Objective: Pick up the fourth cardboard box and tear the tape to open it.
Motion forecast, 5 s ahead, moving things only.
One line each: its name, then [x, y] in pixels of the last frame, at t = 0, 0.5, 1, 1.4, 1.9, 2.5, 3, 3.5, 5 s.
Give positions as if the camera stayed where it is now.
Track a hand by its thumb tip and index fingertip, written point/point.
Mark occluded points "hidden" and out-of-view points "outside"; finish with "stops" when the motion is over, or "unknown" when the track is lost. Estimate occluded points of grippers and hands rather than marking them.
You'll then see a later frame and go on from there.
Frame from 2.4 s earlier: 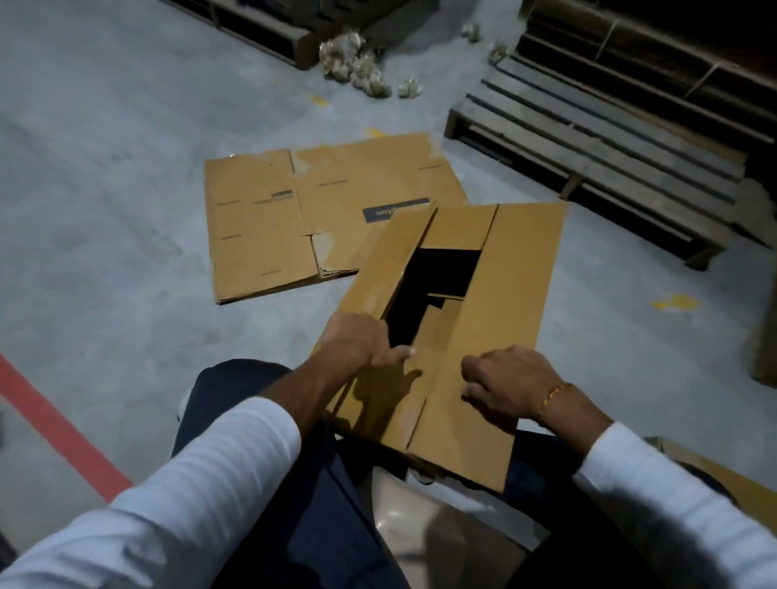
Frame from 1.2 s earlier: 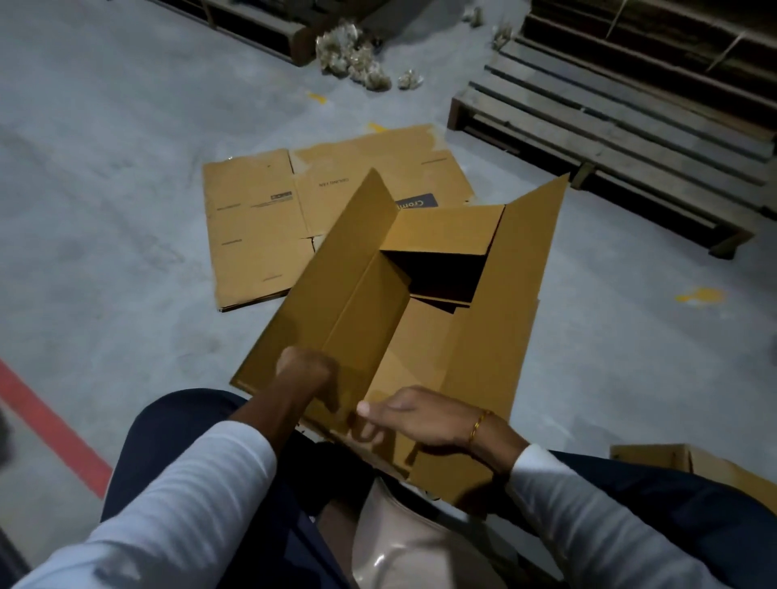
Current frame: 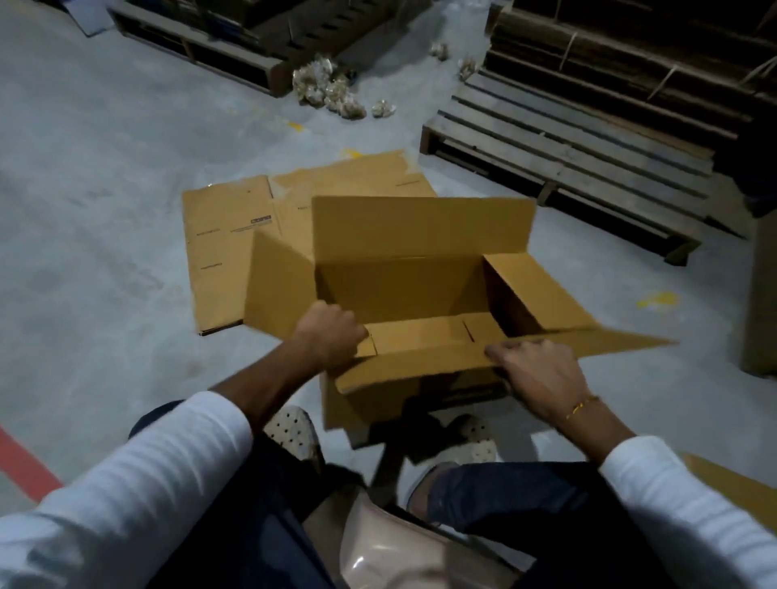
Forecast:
brown Crompton cardboard box: [425, 316] [432, 337] [421, 338] [435, 335] [442, 338] [407, 296] [421, 296] [409, 305] [456, 311]
left hand: [361, 339]/[346, 341] [361, 400]/[344, 384] [333, 372]/[307, 358] [337, 362]/[309, 336] [334, 320]/[330, 302] [474, 414]/[465, 332] [499, 421]/[474, 328] [398, 362]/[395, 345] [372, 270]/[351, 276]
right hand: [512, 371]/[502, 364] [393, 405]/[398, 404] [484, 406]/[489, 405] [558, 343]/[550, 313] [597, 362]/[599, 371] [596, 313]/[579, 310] [566, 303]/[542, 288] [606, 259]/[570, 259] [649, 348]/[648, 294]

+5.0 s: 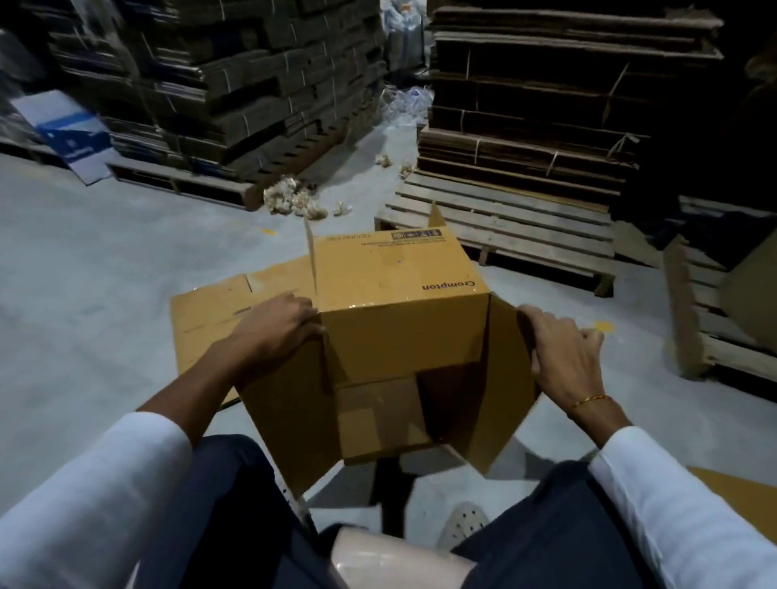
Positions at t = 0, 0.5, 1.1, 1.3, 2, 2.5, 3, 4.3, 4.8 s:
brown Crompton cardboard box: [391, 346] [383, 350] [381, 347] [377, 344] [322, 354] [314, 350] [335, 349] [333, 360] [332, 371]
crumpled ball of clear tape: hidden hidden hidden hidden hidden hidden hidden [191, 379] [247, 420]
left hand: [324, 324]/[310, 332] [301, 340]/[295, 330] [303, 337]/[303, 328] [299, 319]/[304, 335] [223, 385]/[224, 392] [212, 345]/[217, 366] [213, 325]/[228, 345] [165, 314]/[200, 317] [223, 354]/[254, 390]
right hand: [537, 352]/[522, 312] [515, 365]/[495, 322] [451, 349]/[465, 347] [459, 343]/[453, 362] [398, 358]/[384, 345] [353, 386]/[349, 370] [437, 414]/[427, 429] [424, 413]/[426, 414] [428, 401]/[431, 401]

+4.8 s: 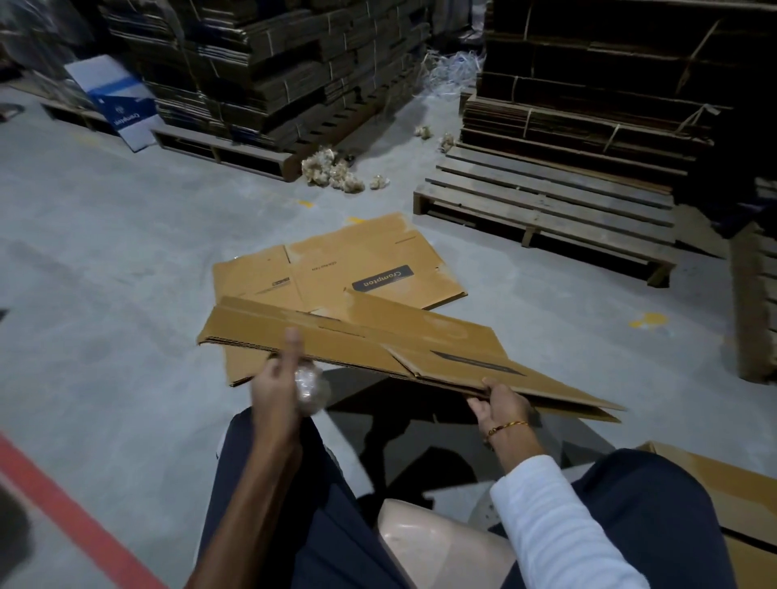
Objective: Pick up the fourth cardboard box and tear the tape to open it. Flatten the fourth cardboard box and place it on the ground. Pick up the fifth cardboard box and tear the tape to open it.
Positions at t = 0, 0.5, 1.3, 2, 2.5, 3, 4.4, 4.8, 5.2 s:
brown Crompton cardboard box: [395, 346] [436, 377] [327, 271] [296, 228] [300, 289] [314, 275] stops
brown Crompton cardboard box: [734, 504] [734, 504] [734, 504] [734, 504] [734, 504] [734, 504] [734, 504] outside outside
crumpled ball of clear tape: [308, 389] [355, 409] [314, 350] [273, 291] [306, 366] [337, 359] [594, 452] [617, 462] [675, 380]
left hand: [290, 321]/[313, 359] [345, 383]/[348, 380] [312, 304]/[327, 330] [263, 259]/[270, 268] [299, 354]/[304, 354] [353, 327]/[353, 351] [635, 451]/[642, 423] [653, 462]/[665, 454] [718, 364]/[751, 346]
right hand: [476, 383]/[478, 384] [469, 374]/[470, 384] [449, 292]/[449, 285] [346, 243]/[347, 244] [367, 328]/[369, 330] [380, 362]/[382, 359] outside [701, 577]/outside outside

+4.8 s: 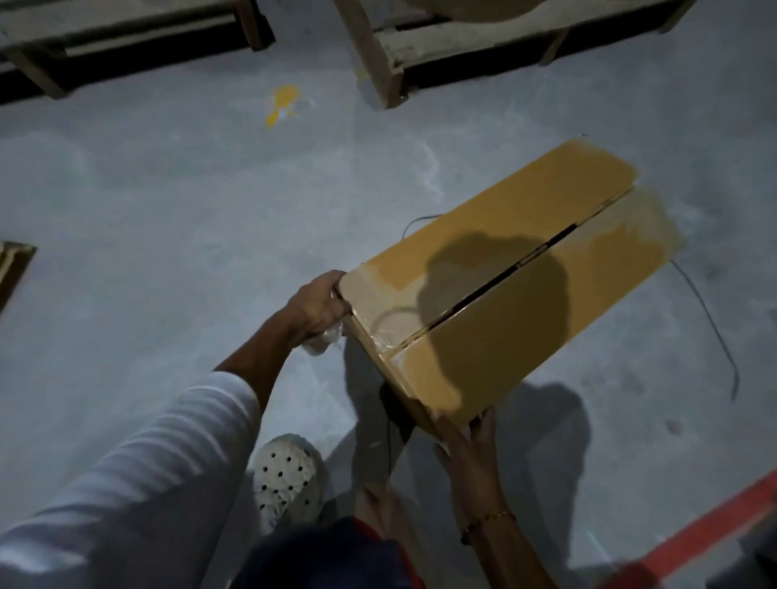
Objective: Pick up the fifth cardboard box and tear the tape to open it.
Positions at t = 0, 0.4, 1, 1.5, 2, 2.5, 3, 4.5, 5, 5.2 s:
crumpled ball of clear tape: [321, 340] [189, 276] hidden hidden hidden hidden hidden hidden hidden hidden
left hand: [347, 308]/[354, 284] [214, 188]/[228, 105] unknown
right hand: [431, 411]/[474, 378] [489, 335]/[495, 292] outside unknown

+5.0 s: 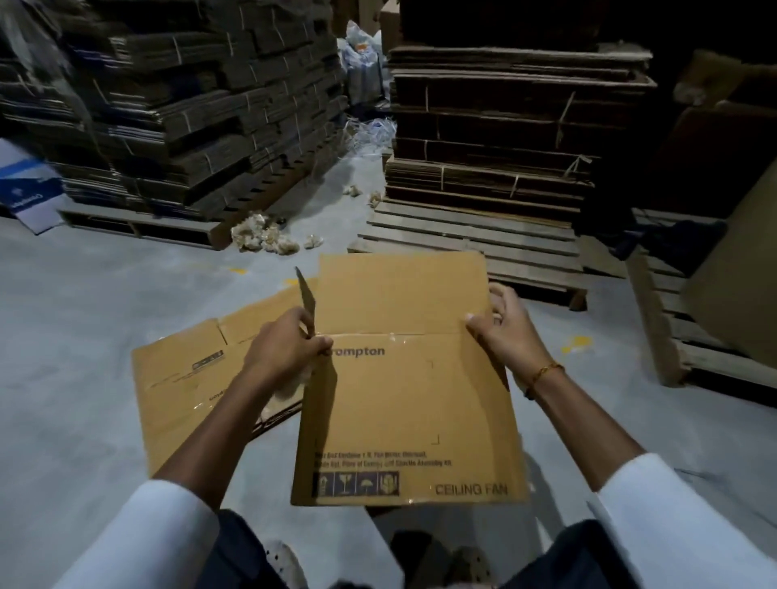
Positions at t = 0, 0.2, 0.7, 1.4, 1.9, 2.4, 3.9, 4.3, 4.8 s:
brown Crompton cardboard box: [407, 389] [407, 379] [403, 382] [339, 408] [319, 413] [312, 407] [355, 426] [358, 425] [365, 422]
crumpled ball of clear tape: [288, 386] [281, 400] [263, 476] hidden hidden hidden [356, 501] [420, 574] outside
left hand: [329, 336]/[314, 324] [327, 352]/[302, 316] [326, 420]/[325, 387] [351, 430]/[345, 385] [349, 449]/[332, 390] [356, 436]/[337, 384] [346, 415]/[371, 423] [390, 506]/[418, 491] [406, 502]/[387, 517]
right hand: [467, 314]/[482, 288] [483, 354]/[499, 342] [499, 393]/[490, 368] [416, 412]/[406, 417] [398, 418]/[392, 432] [411, 435]/[407, 448] [415, 489]/[408, 500] [393, 579]/[385, 521] outside/[387, 566]

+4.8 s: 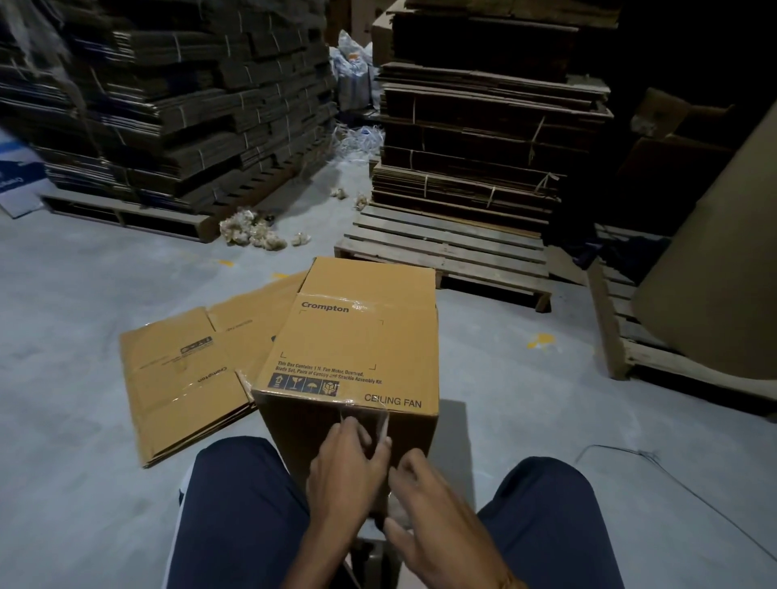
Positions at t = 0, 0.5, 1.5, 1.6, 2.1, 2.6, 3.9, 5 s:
brown Crompton cardboard box: [358, 370] [356, 372] [355, 371] [355, 370] [360, 371] [358, 374] [359, 377] [387, 368]
crumpled ball of clear tape: [399, 510] [430, 441] [404, 424] [388, 427] [356, 433] [372, 424] [349, 434] [352, 422]
left hand: [389, 433]/[374, 443] [394, 438]/[385, 454] [371, 439]/[347, 393] [374, 441]/[342, 394] [357, 446]/[357, 420] [358, 454]/[362, 438] [340, 457]/[334, 435] [330, 400]/[329, 379]
right hand: [381, 510]/[374, 475] [414, 447]/[431, 426] [408, 433]/[408, 407] [397, 435]/[394, 411] [378, 433]/[378, 429] [353, 436]/[377, 411] [330, 436]/[362, 408] [362, 411]/[357, 400]

